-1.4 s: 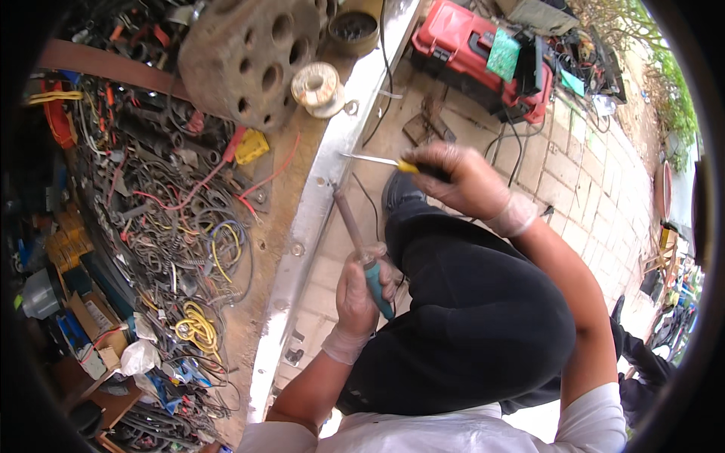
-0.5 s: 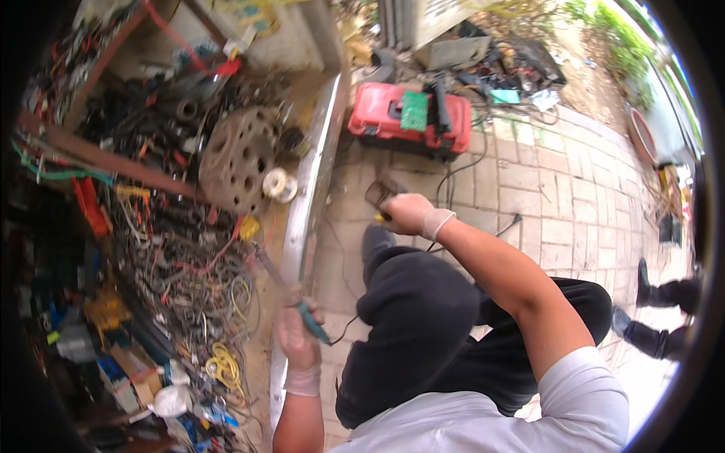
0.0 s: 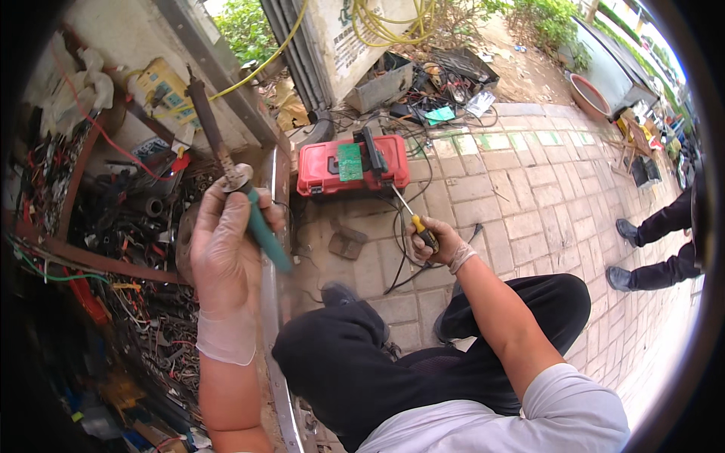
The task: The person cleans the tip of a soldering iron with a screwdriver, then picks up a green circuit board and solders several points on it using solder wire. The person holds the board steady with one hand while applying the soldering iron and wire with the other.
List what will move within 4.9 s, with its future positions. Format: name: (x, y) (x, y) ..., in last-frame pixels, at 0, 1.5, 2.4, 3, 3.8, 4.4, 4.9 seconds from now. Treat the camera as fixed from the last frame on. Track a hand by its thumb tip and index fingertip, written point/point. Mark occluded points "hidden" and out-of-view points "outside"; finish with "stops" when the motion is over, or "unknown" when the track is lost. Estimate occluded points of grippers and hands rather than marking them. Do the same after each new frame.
teal-handled soldering iron: (238, 181) (360, 255) (265, 217) (260, 217) (364, 182) (376, 153) (385, 150)
yellow and black screwdriver: (416, 221) (452, 257) stops
left hand: (240, 196)/(245, 173) (380, 341)/(382, 310) (374, 353)/(371, 356) (376, 350)/(376, 356) (364, 341)/(365, 324) (350, 139)/(344, 131) (361, 139)/(362, 134)
right hand: (425, 217)/(412, 229) (361, 263)/(364, 252) (274, 225)/(267, 207) (265, 222)/(260, 208) (367, 187)/(369, 167) (364, 157)/(382, 133) (373, 156)/(386, 135)

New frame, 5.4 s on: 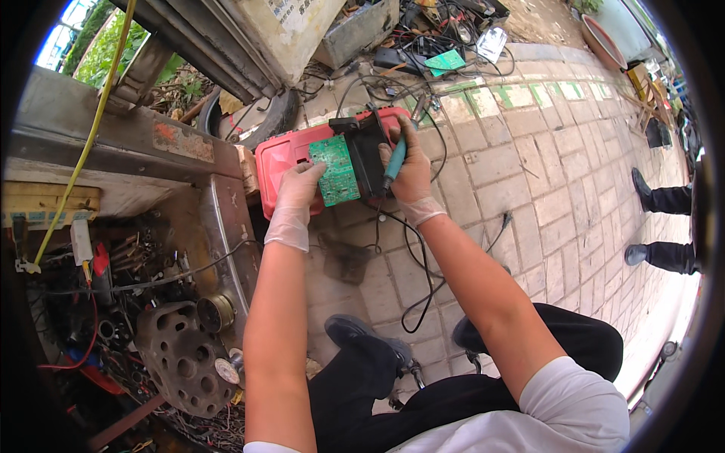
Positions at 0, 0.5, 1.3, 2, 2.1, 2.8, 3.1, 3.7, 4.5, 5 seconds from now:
teal-handled soldering iron: (403, 140) (501, 188) hidden (538, 418) (520, 418) (495, 418) (479, 421) (458, 424) (447, 412) (451, 428)
green circuit board: (334, 170) (333, 158) hidden outside outside outside outside outside outside outside
left hand: (324, 161)/(317, 161) (315, 146)/(315, 147) unknown
right hand: (380, 149)/(403, 116) (474, 201)/(504, 166) unknown

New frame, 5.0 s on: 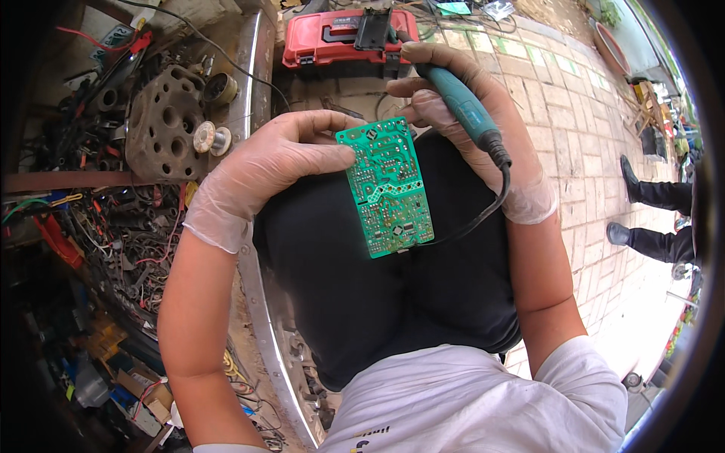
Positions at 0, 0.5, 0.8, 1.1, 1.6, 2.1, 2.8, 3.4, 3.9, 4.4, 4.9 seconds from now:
teal-handled soldering iron: (428, 70) (470, 48) (486, 20) outside hidden outside hidden hidden outside outside outside
green circuit board: (387, 188) (390, 189) (396, 189) (394, 189) (360, 179) (345, 162) (398, 168) (404, 192) (400, 218) stops
left hand: (360, 154)/(364, 135) (360, 169)/(368, 135) (367, 169)/(375, 142) (363, 171)/(373, 146) (325, 161)/(341, 135) (307, 140)/(320, 117) (374, 116)/(369, 106) (389, 169)/(399, 140) (371, 195)/(385, 170) (338, 152)/(353, 141) (380, 206)/(362, 159)
right hand: (417, 99)/(410, 54) (520, 93)/(498, 23) (550, 48)/(499, 9) (639, 28)/outside unknown

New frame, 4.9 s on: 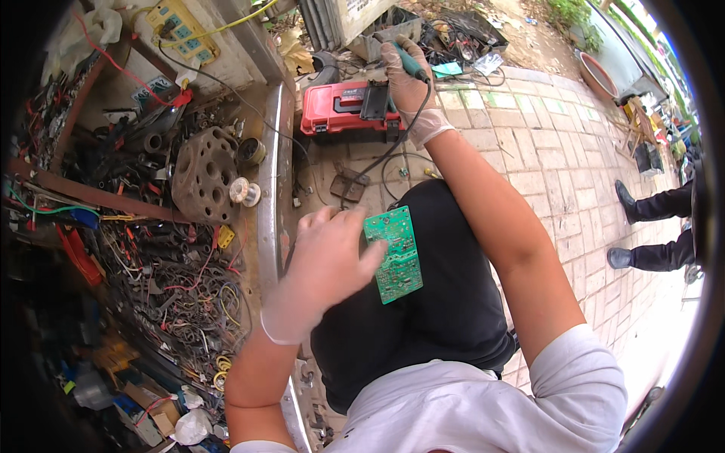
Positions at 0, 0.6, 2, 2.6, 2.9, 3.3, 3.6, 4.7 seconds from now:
teal-handled soldering iron: (399, 54) (365, 45) (269, 132) (268, 133) (267, 134) (266, 136) (264, 136) (384, 99)
green circuit board: (395, 255) (377, 240) (359, 233) (356, 228) (358, 230) (353, 230) stops
left hand: (376, 245)/(362, 212) (361, 216)/(366, 195) (331, 212)/(340, 199) (330, 205)/(340, 187) (330, 205)/(340, 190) (328, 218)/(334, 192) (327, 213)/(335, 191) (322, 213)/(331, 193)
right hand: (380, 46)/(396, 38) (387, 35)/(366, 35) (272, 138)/(264, 126) (271, 139)/(265, 128) (270, 139)/(264, 128) (266, 141)/(263, 130) (262, 143)/(259, 131) (391, 81)/(379, 77)

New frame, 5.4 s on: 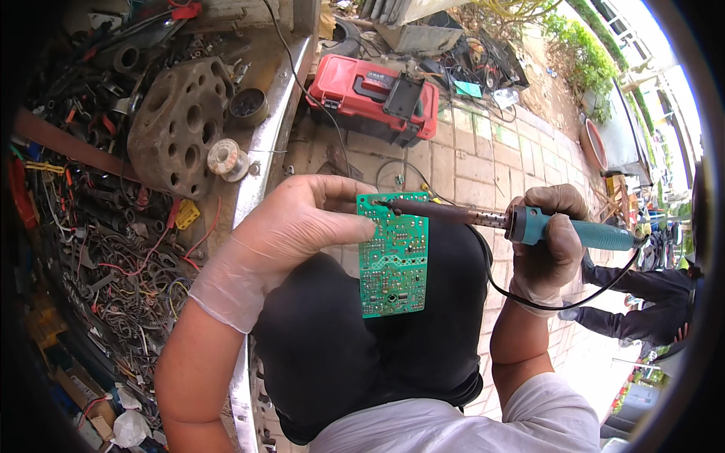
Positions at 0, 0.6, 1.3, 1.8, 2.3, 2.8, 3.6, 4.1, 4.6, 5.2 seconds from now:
teal-handled soldering iron: (521, 224) (517, 226) (510, 245) (550, 226) (519, 264) (516, 258) (513, 256) (516, 262) (500, 282) (505, 273)
right hand: (556, 220)/(532, 196) (552, 220)/(531, 195) (553, 252)/(533, 211) (605, 251)/(549, 184) (518, 284)/(527, 240) (520, 275)/(524, 232) (519, 267)/(521, 230) (520, 281)/(529, 235) (477, 309)/(509, 271) (482, 300)/(509, 263)

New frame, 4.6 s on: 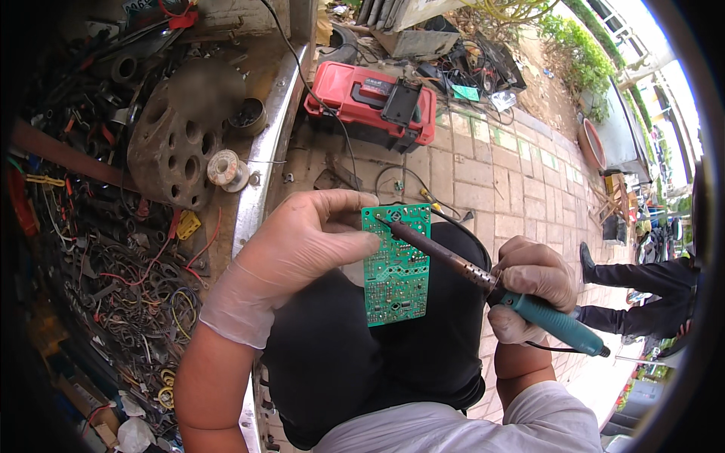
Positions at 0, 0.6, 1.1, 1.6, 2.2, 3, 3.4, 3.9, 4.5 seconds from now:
teal-handled soldering iron: (498, 290) (504, 280) (507, 276) (506, 280) (525, 275) (523, 286) (525, 288) (499, 311) (497, 310)
right hand: (476, 316)/(508, 279) (481, 307)/(507, 270) (493, 305)/(515, 263) (484, 304)/(509, 266) (531, 303)/(537, 254) (549, 303)/(533, 252) (552, 304)/(529, 261) (524, 328)/(505, 283) (522, 332)/(503, 285)

